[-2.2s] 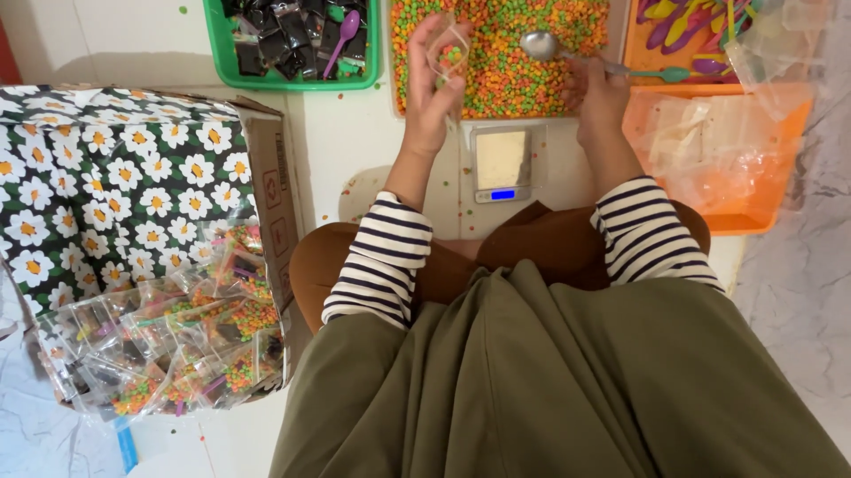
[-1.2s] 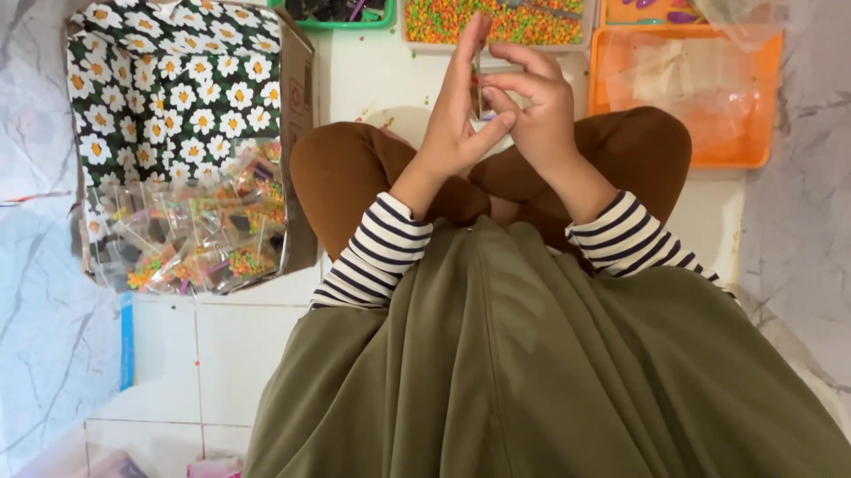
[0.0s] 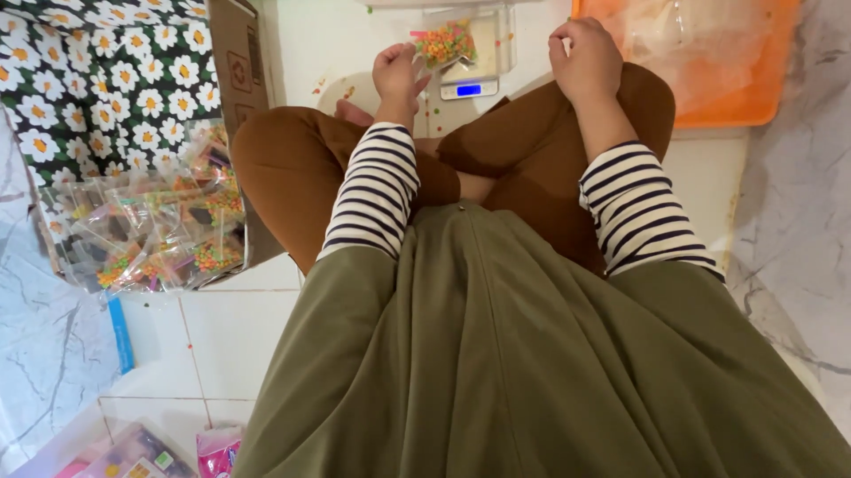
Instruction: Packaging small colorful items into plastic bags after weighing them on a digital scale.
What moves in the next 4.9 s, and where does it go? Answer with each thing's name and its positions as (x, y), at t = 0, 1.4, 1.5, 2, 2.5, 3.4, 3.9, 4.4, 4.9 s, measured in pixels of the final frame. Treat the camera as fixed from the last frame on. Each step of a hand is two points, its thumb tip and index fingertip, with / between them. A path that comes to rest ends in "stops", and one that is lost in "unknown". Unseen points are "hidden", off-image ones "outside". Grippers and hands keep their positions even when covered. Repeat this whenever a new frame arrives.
clear zip bag of candy with pink spoon: (445, 45) (440, 36) (424, 36) outside outside outside (340, 9) (344, 78) (350, 100)
small black sachet: hidden hidden hidden hidden hidden outside outside (325, 86) hidden
left hand: (407, 47)/(404, 49) (396, 50)/(402, 56) (390, 43)/(395, 53) (308, 18)/(306, 27) outside outside (287, 13)/(281, 9) (315, 87)/(306, 87) (336, 92)/(331, 87)
right hand: (558, 40)/(556, 42) (545, 35)/(544, 32) (526, 36)/(524, 24) (321, 25)/outside outside outside (324, 24)/outside (337, 92)/(338, 46) (341, 108)/(331, 65)

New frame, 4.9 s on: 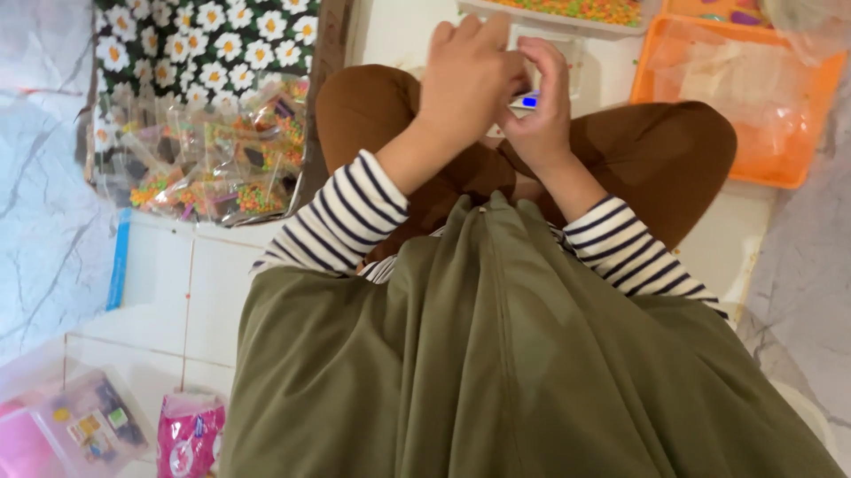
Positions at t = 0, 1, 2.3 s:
clear zip bag of candy with pink spoon: (516, 88) (489, 91) (461, 125)
left hand: (514, 75)/(514, 69) (490, 106)/(477, 95) (455, 109)/(452, 101)
right hand: (498, 95)/(527, 48) (469, 102)/(502, 52) (469, 104)/(473, 96)

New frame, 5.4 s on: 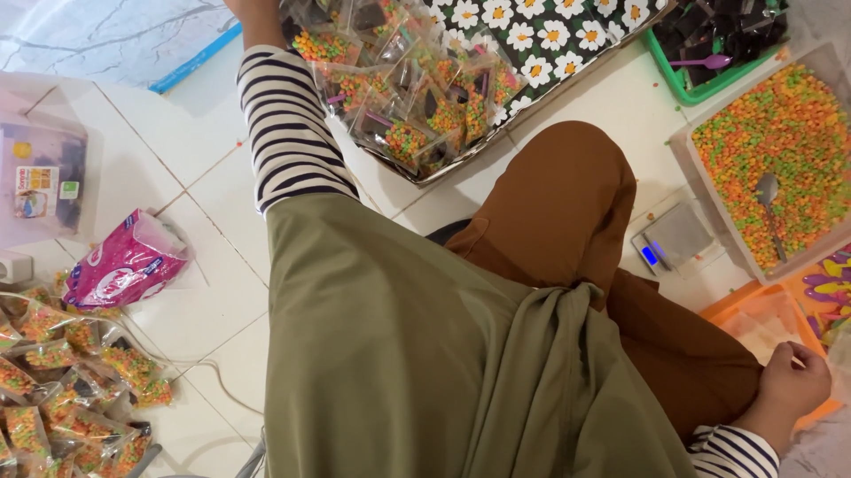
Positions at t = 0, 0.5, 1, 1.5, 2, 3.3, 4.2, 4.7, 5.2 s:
clear zip bag with yellow spoon: hidden hidden hidden hidden hidden (830, 335) (714, 277) (705, 285) (716, 291)
right hand: (791, 346)/(792, 346) (787, 340)/(787, 341) (791, 352)/(795, 355) (810, 383)/(813, 383) (751, 417)/(759, 418) (846, 388)/(848, 379) (710, 291)/(714, 278) (701, 290)/(701, 286) (705, 291)/(721, 305)

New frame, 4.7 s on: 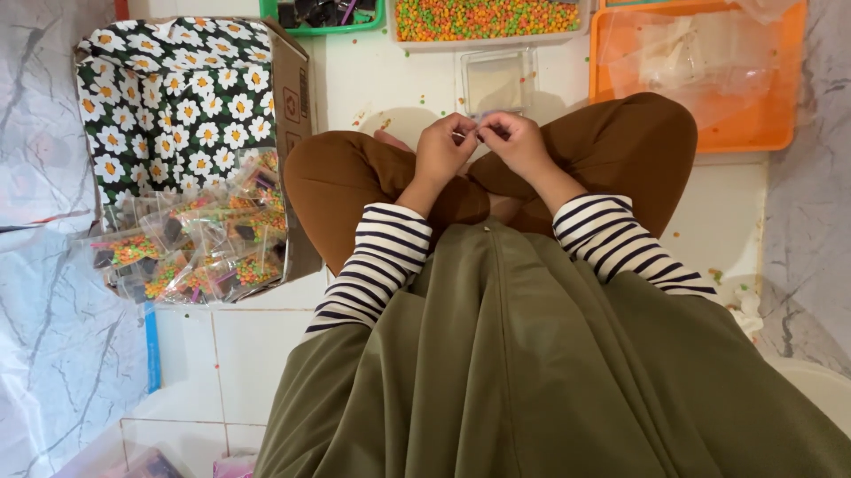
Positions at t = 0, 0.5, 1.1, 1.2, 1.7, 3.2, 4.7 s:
clear zip bag with yellow spoon: (479, 127) (485, 122) (486, 124) (482, 117) (479, 120) outside outside
left hand: (473, 135)/(473, 131) (474, 136)/(466, 140) (485, 139)/(483, 136) (483, 142)/(485, 118) (470, 143)/(490, 83) (469, 20)/outside (490, 22)/outside
right hand: (483, 133)/(480, 130) (488, 128)/(501, 123) (494, 137)/(481, 98) (486, 133)/(481, 97) (477, 136)/(478, 107) outside outside

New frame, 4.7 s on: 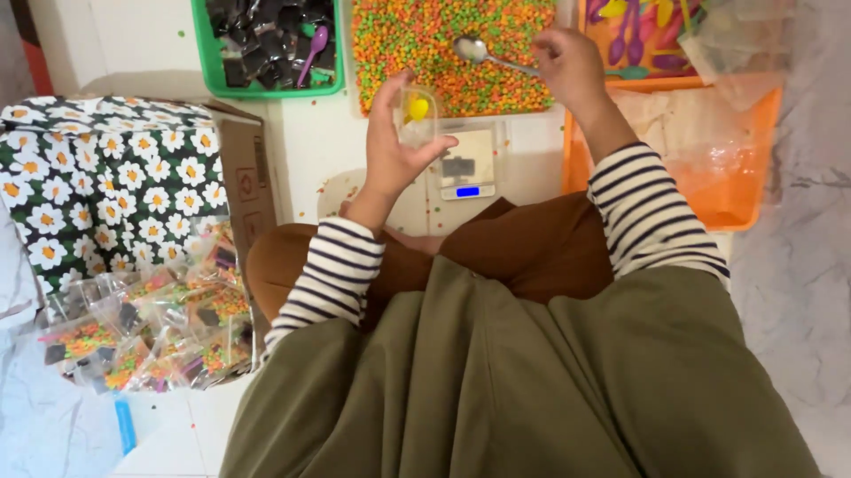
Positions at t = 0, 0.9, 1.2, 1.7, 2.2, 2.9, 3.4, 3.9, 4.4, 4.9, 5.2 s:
metal spoon: (496, 58) (464, 36) (465, 33) (414, 14) (460, 31) (426, 10) (443, 21) (458, 31) (434, 16) (462, 36) (477, 47)
clear zip bag with yellow spoon: (418, 117) (362, 63) (366, 65) (383, 57) (370, 55) (379, 54) (374, 52) (366, 47) (383, 58) (373, 53) (362, 51)
small yellow plastic spoon: (419, 109) (365, 65) (368, 70) (375, 66) (369, 60) (377, 59) (374, 54) (368, 50) (380, 63) (376, 54) (370, 48)
left hand: (460, 140)/(405, 76) (406, 78)/(337, 30) (404, 81)/(342, 33) (421, 83)/(353, 30) (408, 66)/(342, 30) (415, 68)/(356, 26) (410, 62)/(352, 26) (410, 60)/(336, 24) (423, 72)/(356, 28) (409, 64)/(354, 31) (407, 61)/(338, 27)
right hand: (540, 53)/(537, 43) (476, 23)/(471, 24) (489, 18)/(480, 19) outside (478, 20)/(473, 28) outside unknown

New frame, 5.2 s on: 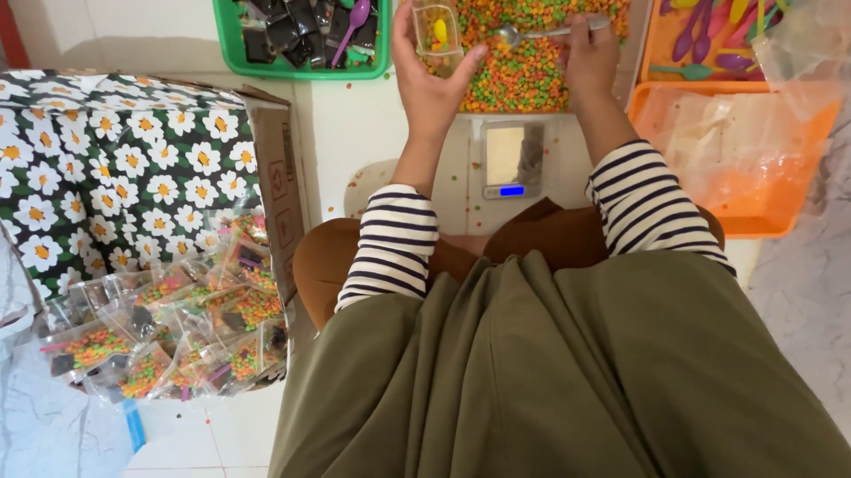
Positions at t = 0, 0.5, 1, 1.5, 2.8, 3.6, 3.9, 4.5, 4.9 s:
metal spoon: (545, 32) (548, 31) (510, 2) (576, 50) (640, 175) hidden hidden hidden hidden
clear zip bag with yellow spoon: (437, 36) (443, 37) (470, 46) (458, 44) (534, 198) (503, 147) stops
small yellow plastic spoon: (440, 31) (445, 34) (456, 46) (462, 43) (528, 213) (490, 153) stops
left hand: (485, 51)/(412, 4) (489, 50)/(420, 6) (506, 63)/(445, 7) (470, 68)/(435, 2) (513, 210)/(510, 196) (440, 140)/(426, 133) (406, 144)/(403, 135) (420, 143)/(416, 135) (463, 163)/(463, 168)
right hand: (580, 19)/(571, 20) (587, 17)/(576, 16) outside/(592, 5) (616, 57)/(615, 47) (603, 234)/(604, 219) (646, 190)/(644, 187) (650, 184)/(651, 187) (646, 186)/(646, 184) (633, 194)/(629, 194)

